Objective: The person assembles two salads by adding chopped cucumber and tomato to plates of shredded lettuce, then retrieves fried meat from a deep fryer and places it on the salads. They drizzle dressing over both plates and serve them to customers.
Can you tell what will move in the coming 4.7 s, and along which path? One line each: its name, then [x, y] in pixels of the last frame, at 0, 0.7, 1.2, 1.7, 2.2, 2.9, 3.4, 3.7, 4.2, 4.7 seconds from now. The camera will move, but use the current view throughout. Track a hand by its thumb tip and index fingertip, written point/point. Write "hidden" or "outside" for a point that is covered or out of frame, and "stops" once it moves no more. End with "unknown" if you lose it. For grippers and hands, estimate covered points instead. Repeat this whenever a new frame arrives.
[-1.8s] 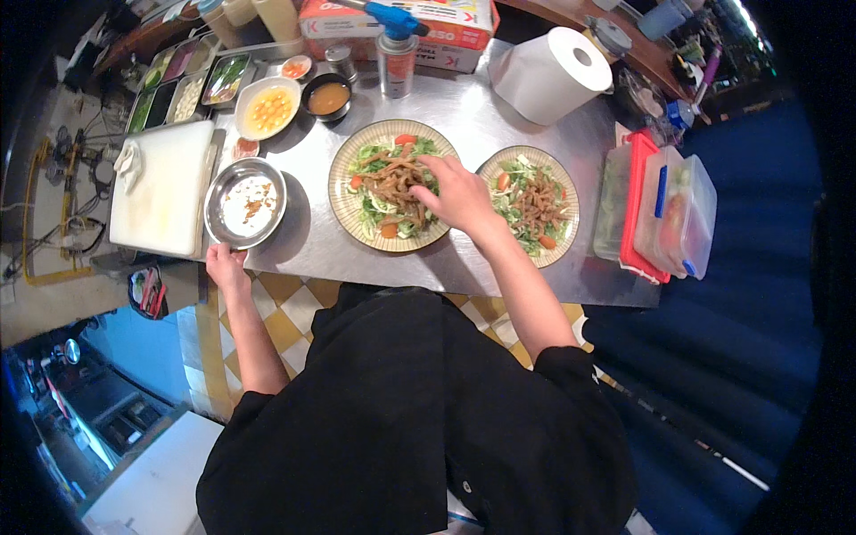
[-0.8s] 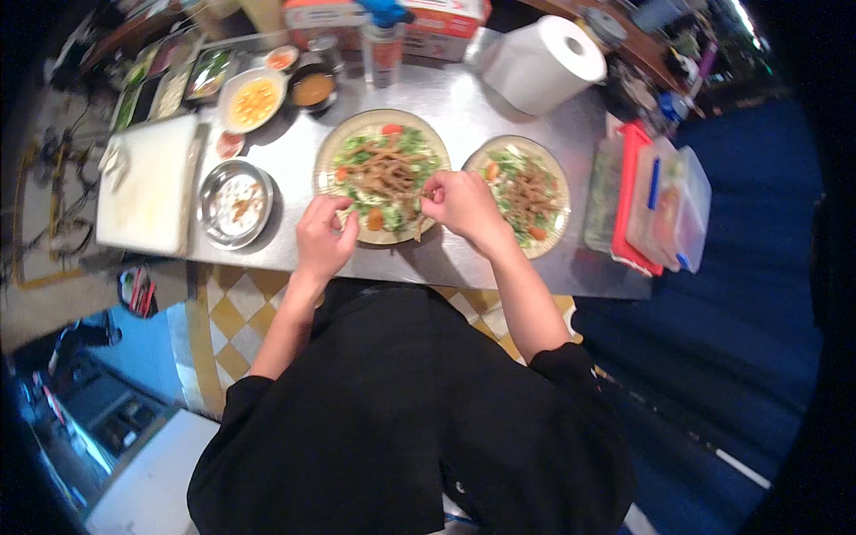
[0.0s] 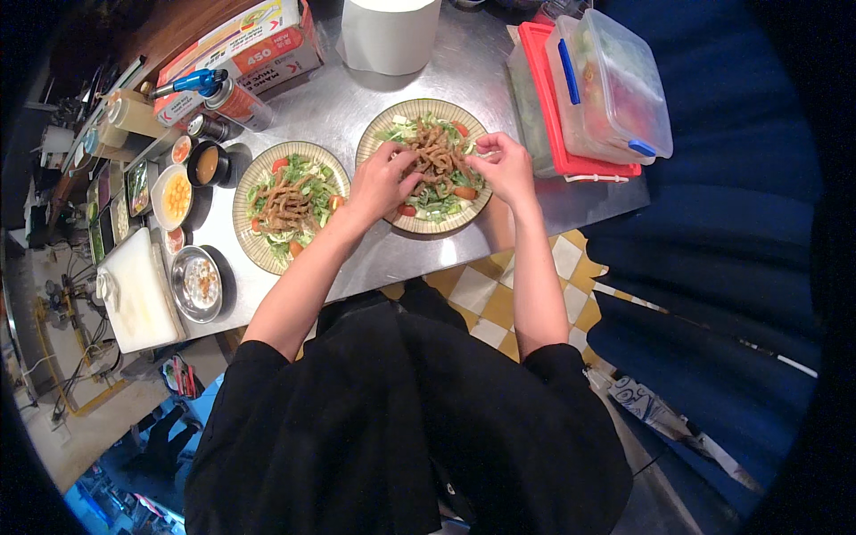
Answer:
squeeze bottle of creamy dressing with white cap: [139, 115] [139, 115] [139, 115] [139, 115] [139, 115] [139, 115] [163, 98] [109, 135] [303, 214] [320, 168]
left hand: [419, 175]/[418, 156] [282, 281]/[270, 262] [267, 244]/[256, 224] [205, 319]/[193, 308] [200, 321]/[196, 314] [128, 301]/[114, 257] [163, 90]/[139, 84] [118, 135]/[98, 123] [148, 293]/[116, 259] [148, 286]/[130, 260]
right hand: [464, 159]/[473, 144] [389, 191]/[387, 173] [458, 153]/[465, 139] [457, 173]/[461, 168] [327, 226]/[337, 216] [177, 267]/[183, 256] [218, 287]/[220, 265] [214, 289]/[216, 271] [286, 202]/[296, 170] [281, 165]/[300, 130]

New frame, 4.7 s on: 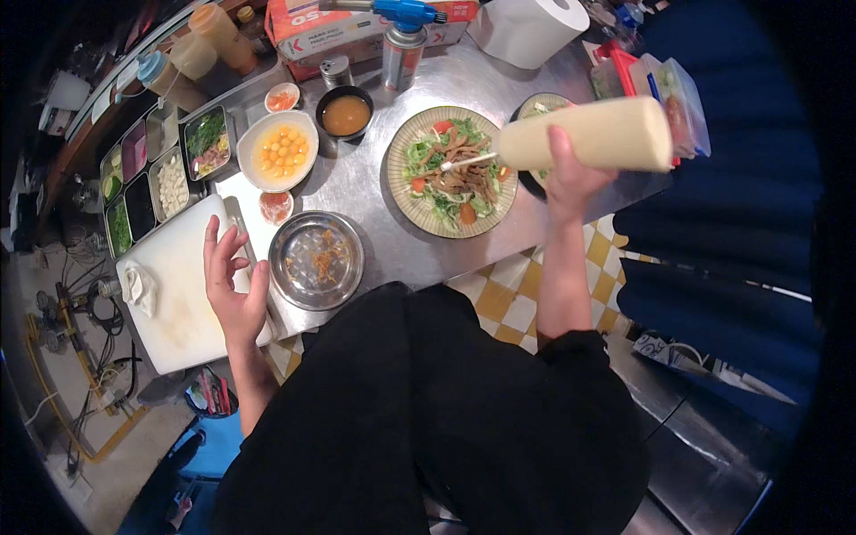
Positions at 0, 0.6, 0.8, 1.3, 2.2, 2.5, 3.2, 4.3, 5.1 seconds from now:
beige ribbed plate of salad: [543, 112] [543, 112] [543, 112] [543, 112] [543, 112] [543, 112] [543, 112] [543, 112] [557, 152]
squeeze bottle of creamy dressing with white cap: [578, 136] [542, 122] [576, 131] [573, 123] [658, 128] [650, 120] [661, 129] [197, 69] [229, 46]
left hand: [261, 265]/[233, 227] [272, 265]/[249, 228] [270, 267]/[248, 232] [264, 264]/[246, 227] [268, 249]/[250, 211] [267, 250]/[248, 213] [260, 250]/[240, 214] [198, 41]/[153, 47] [383, 220]/[367, 201]
right hand: [556, 125]/[587, 106] [522, 112]/[555, 99] [552, 118]/[584, 106] [556, 115]/[586, 104] [650, 107]/[682, 123] [643, 101]/[670, 112] [652, 106]/[677, 119] [439, 238]/[426, 214] [581, 196]/[579, 185]

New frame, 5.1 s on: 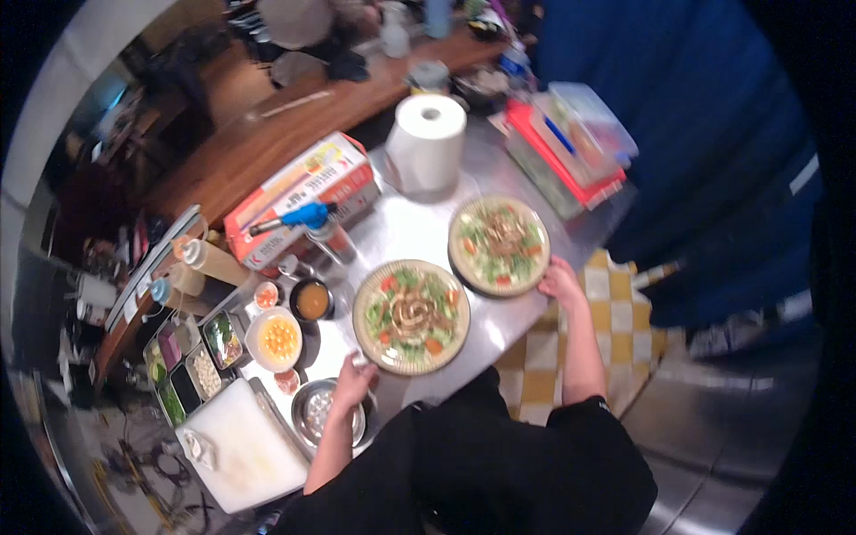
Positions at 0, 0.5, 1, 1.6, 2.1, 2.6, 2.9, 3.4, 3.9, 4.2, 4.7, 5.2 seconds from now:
round stainless steel bowl: [325, 413] [325, 413] [325, 413] [325, 413] [325, 413] [325, 413] [325, 413] [325, 413] [386, 373] [402, 284] [393, 251] [393, 251]
beige ribbed plate of salad: [411, 316] [411, 329] [267, 246] [225, 149] [223, 161] stops
beige ribbed plate of salad: [499, 245] [494, 252] [473, 163] [332, 106] [321, 114] [310, 113] [305, 106] stops
left hand: [373, 366]/[359, 353] [389, 391]/[377, 374] [237, 370]/[221, 336] [220, 189]/[215, 188] [223, 193]/[216, 196] [227, 194]/[222, 192] [216, 186]/[223, 190] [269, 458]/[259, 456] [382, 402]/[372, 392] [394, 322]/[389, 314] [390, 391]/[392, 390] [209, 446]/[188, 438]
right hand: [544, 268]/[541, 257] [540, 268]/[529, 249] [549, 165]/[519, 143] [373, 118]/[375, 107] [358, 125]/[361, 117] [348, 125]/[350, 117] [337, 113]/[339, 110] [467, 251]/[458, 250] [466, 325]/[448, 313] [480, 321]/[462, 309] [476, 331]/[456, 319] [396, 392]/[381, 373]

